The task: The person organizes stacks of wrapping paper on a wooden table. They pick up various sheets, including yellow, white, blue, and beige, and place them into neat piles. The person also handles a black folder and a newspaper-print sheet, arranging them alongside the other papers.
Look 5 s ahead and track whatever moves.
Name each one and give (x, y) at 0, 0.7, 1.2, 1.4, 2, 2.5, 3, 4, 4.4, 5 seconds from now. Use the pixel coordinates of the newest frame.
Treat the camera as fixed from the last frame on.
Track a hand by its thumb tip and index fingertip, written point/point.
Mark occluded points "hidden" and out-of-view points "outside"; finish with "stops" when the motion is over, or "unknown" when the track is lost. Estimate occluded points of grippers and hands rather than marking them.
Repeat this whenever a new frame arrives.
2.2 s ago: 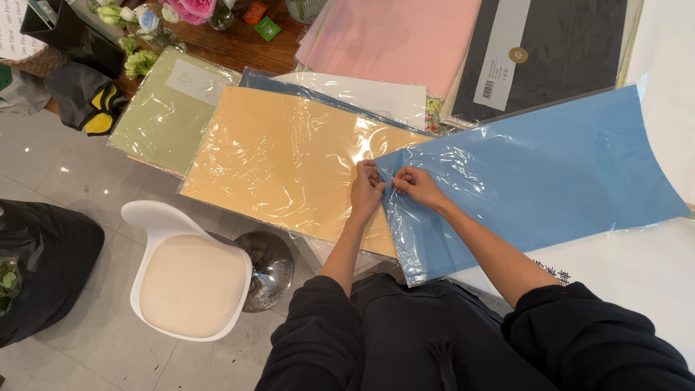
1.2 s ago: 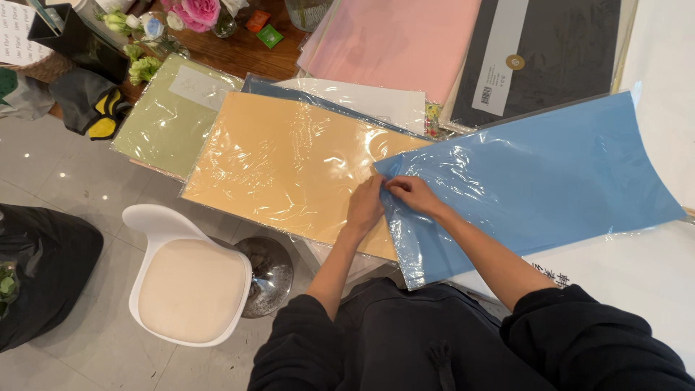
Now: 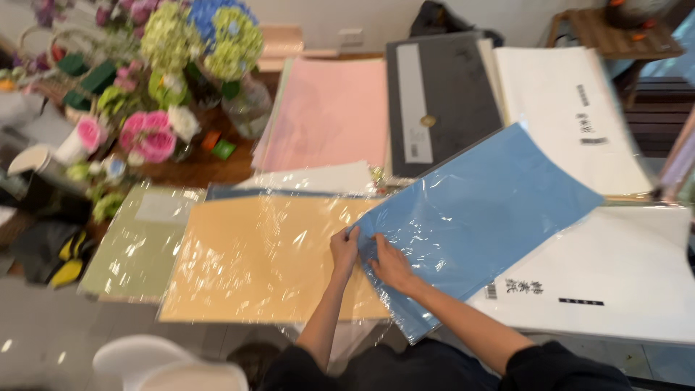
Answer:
light blue wrapping paper pack: (478, 223) (533, 55) outside outside (689, 46) (638, 79) (507, 94) stops
yellow wrapping paper pack: (277, 258) (277, 258) (277, 258) (277, 258) (277, 258) (277, 258) (277, 258) (307, 260) (306, 261) (466, 232)
left hand: (358, 225)/(361, 232) outside outside (646, 59)/(679, 43) (616, 173)/(613, 176) (484, 167)/(487, 172) (445, 188)/(442, 191) (287, 313)/(272, 323) (285, 297)/(275, 310) (318, 291)/(306, 284)
right hand: (374, 264)/(375, 244) (492, 165)/(485, 163) (598, 113)/(562, 117) (622, 133)/(573, 132) (593, 176)/(592, 192) (608, 190)/(603, 201) (472, 232)/(465, 199) (414, 250)/(421, 237) (381, 233)/(387, 239) (570, 205)/(550, 168)

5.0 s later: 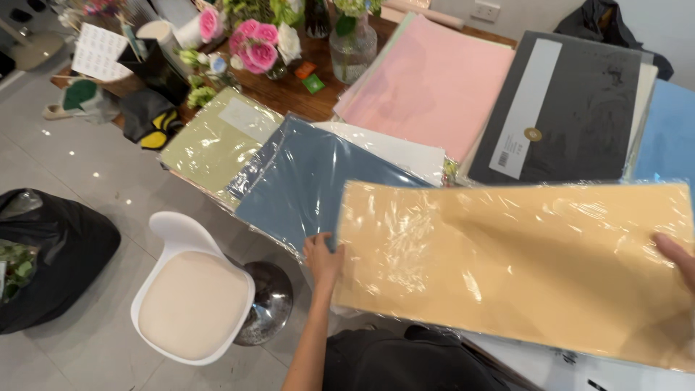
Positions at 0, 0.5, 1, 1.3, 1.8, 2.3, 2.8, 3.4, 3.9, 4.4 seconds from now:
yellow wrapping paper pack: (510, 266) (515, 285) (514, 285) (515, 285) stops
left hand: (340, 250)/(332, 237) (389, 229)/(396, 212) (394, 211)/(404, 196) (387, 218)/(397, 202) (382, 227)/(383, 208) (375, 229)/(376, 221) (380, 242)/(377, 223) (378, 242)/(376, 224) (377, 228)/(375, 219) (387, 242)/(378, 228)
right hand: (650, 297)/(650, 247) (541, 246)/(542, 231) (406, 243)/(406, 218) (400, 241)/(401, 217) stops

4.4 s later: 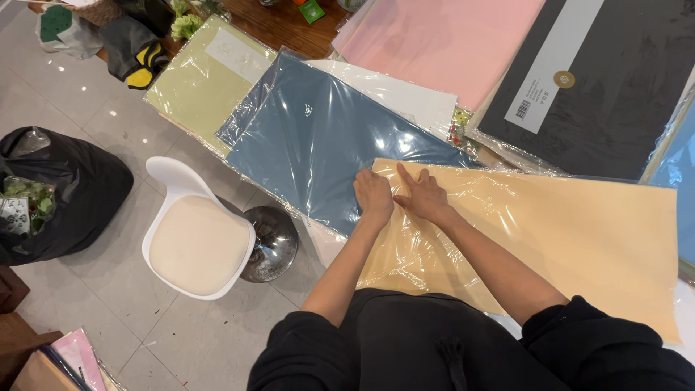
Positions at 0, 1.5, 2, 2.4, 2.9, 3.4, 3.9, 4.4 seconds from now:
left hand: (384, 195)/(375, 180) (378, 173)/(384, 160) (379, 175)/(374, 159) (379, 171)/(371, 157) (354, 174)/(351, 159) (380, 174)/(373, 171) (376, 166)/(379, 157) (406, 169)/(392, 172)
right hand: (393, 199)/(400, 169) (393, 197)/(400, 168) (393, 197)/(400, 168) (393, 197)/(401, 168) (393, 197)/(400, 168) (410, 223)/(400, 199) (410, 229)/(402, 204) (407, 227)/(406, 202)

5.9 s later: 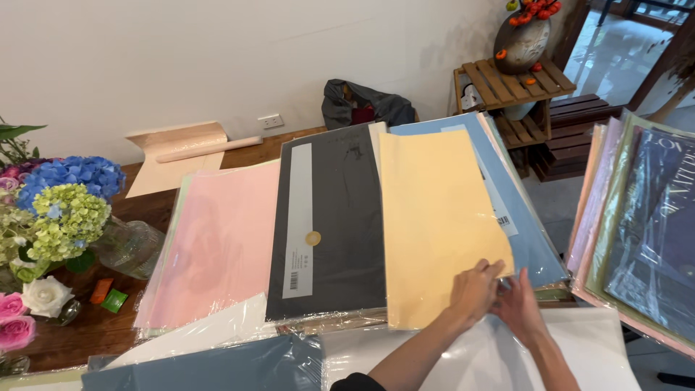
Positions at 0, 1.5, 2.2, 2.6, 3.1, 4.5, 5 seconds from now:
yellow wrapping paper pack: (440, 223) (366, 290) stops
dark teal-blue wrapping paper pack: (212, 371) (244, 390) (223, 304) (322, 355) (410, 354) (424, 370) (423, 372)
left hand: (496, 283)/(505, 268) outside outside outside outside outside/(245, 390) outside
right hand: (525, 269)/(489, 268) (372, 362)/(378, 332) (358, 359)/(345, 366) (403, 345)/(410, 346) (481, 353)/(477, 344) outside outside

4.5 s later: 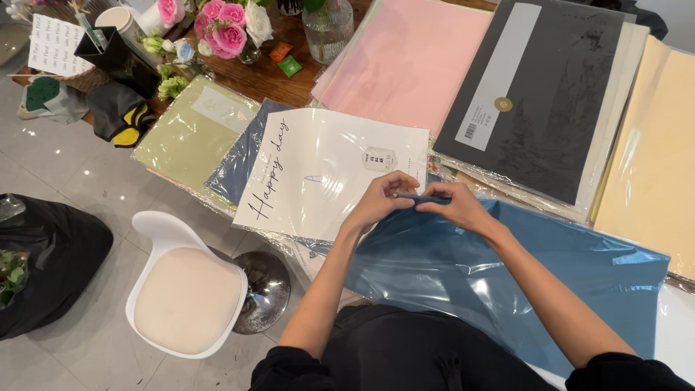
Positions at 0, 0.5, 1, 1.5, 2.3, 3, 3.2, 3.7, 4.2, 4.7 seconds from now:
dark teal-blue wrapping paper pack: (510, 277) (515, 278) (516, 277) (516, 275) (518, 274) (519, 276) (517, 276) (518, 276) (520, 273) (524, 277)
left hand: (417, 208)/(418, 185) (410, 196)/(418, 188) (415, 206)/(416, 186) (399, 183)/(399, 168) (395, 196)/(396, 185) (412, 213)/(413, 197) (408, 214)/(409, 195) (409, 212)/(412, 197) (410, 197)/(405, 189) (411, 203)/(410, 196)
right hand: (417, 213)/(419, 206) (423, 213)/(424, 210) (432, 217)/(433, 214) (445, 205)/(444, 203) (441, 188)/(445, 185) (437, 190)/(439, 185) (436, 190)/(437, 186) (435, 189)/(437, 186) stops

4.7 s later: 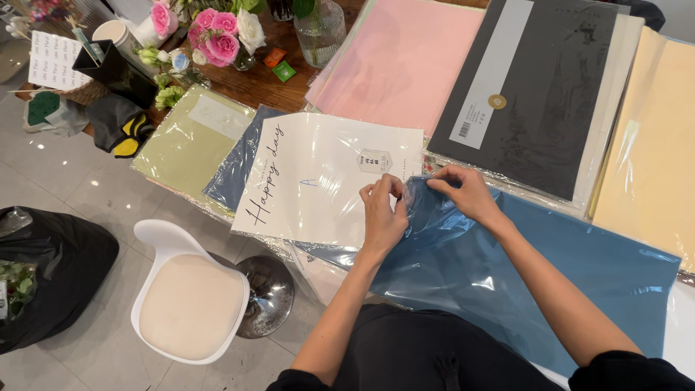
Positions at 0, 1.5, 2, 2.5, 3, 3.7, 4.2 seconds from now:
dark teal-blue wrapping paper pack: (519, 277) (524, 277) (528, 236) outside outside outside outside
left hand: (404, 205)/(402, 199) (391, 183)/(387, 178) (465, 140)/(442, 163) outside (634, 206)/(649, 220) (520, 229)/(524, 233) (443, 223)/(446, 221)
right hand: (427, 186)/(430, 184) (426, 192)/(426, 193) (488, 213)/(501, 198) (557, 203)/(555, 158) (671, 236)/(659, 238) outside (685, 239)/(687, 253)

